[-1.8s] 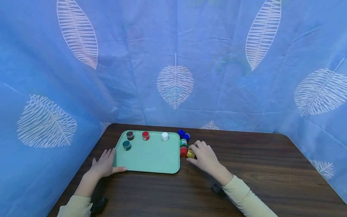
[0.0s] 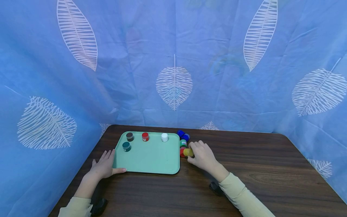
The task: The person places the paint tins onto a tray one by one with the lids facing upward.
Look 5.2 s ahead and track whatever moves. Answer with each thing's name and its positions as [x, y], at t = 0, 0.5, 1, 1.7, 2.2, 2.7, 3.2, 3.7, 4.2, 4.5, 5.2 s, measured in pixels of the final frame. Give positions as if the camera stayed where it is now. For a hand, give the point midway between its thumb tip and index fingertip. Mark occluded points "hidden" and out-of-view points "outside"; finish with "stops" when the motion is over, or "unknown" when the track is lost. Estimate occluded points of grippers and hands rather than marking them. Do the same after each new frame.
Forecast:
yellow paint tin: [188, 153] [178, 151] [165, 149] [150, 148] [144, 147] stops
right hand: [193, 153] [182, 151] [168, 149] [154, 148] [148, 146] [146, 146] [147, 146] [153, 147] [165, 151] [175, 152] [196, 151]

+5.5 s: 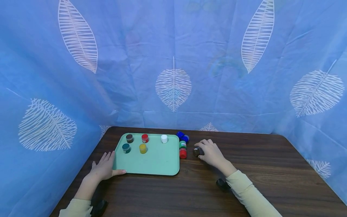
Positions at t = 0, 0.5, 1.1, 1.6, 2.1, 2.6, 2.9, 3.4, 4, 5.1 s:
brown paint tin: [197, 151] [198, 152] [197, 154] [193, 152] [186, 148] [175, 147] [170, 149] [166, 149] stops
right hand: [200, 151] [203, 151] [202, 154] [197, 152] [189, 149] [178, 148] [173, 148] [169, 149] [166, 148] [186, 149]

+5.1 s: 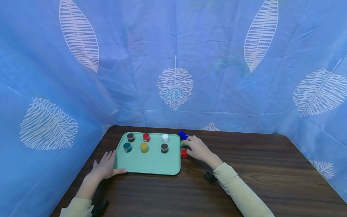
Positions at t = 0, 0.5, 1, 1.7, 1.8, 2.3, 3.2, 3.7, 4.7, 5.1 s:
red paint tin: [184, 154] [184, 154] [186, 154] [190, 154] [190, 154] [185, 154] [164, 157] [153, 158] [134, 158] [129, 160]
right hand: [187, 148] [188, 150] [191, 153] [194, 155] [194, 155] [188, 155] [167, 158] [156, 159] [137, 158] [131, 158]

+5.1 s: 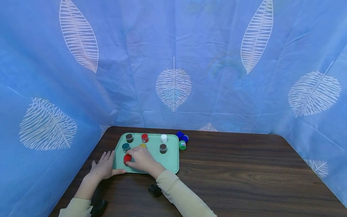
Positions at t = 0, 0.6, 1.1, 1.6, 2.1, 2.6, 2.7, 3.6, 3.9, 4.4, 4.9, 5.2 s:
red paint tin: [127, 160] [122, 160] stops
right hand: [130, 158] [124, 159] [123, 158] [131, 159] [143, 163] [158, 162] [160, 161] [183, 150] [187, 147] [187, 141] [186, 141] [188, 144]

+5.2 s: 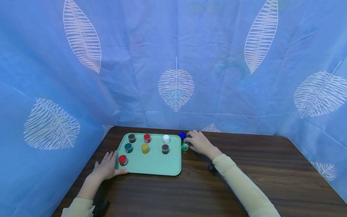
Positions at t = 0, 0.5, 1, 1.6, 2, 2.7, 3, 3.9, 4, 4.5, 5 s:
light green paint tin: [185, 148] [186, 150] [185, 151] [184, 152] [176, 156] [162, 158] [156, 159] [144, 160] stops
right hand: [190, 145] [192, 151] [190, 151] [188, 153] [179, 155] [164, 158] [158, 158] [146, 160] [146, 160] [144, 159] [152, 159]

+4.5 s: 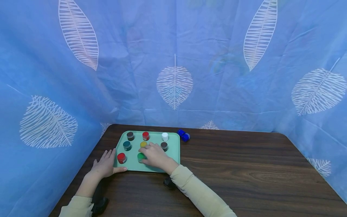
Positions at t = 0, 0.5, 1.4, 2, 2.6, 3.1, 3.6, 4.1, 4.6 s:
right hand: [143, 157] [151, 157] [174, 152] [186, 146] [190, 139] [191, 137] [191, 137] stops

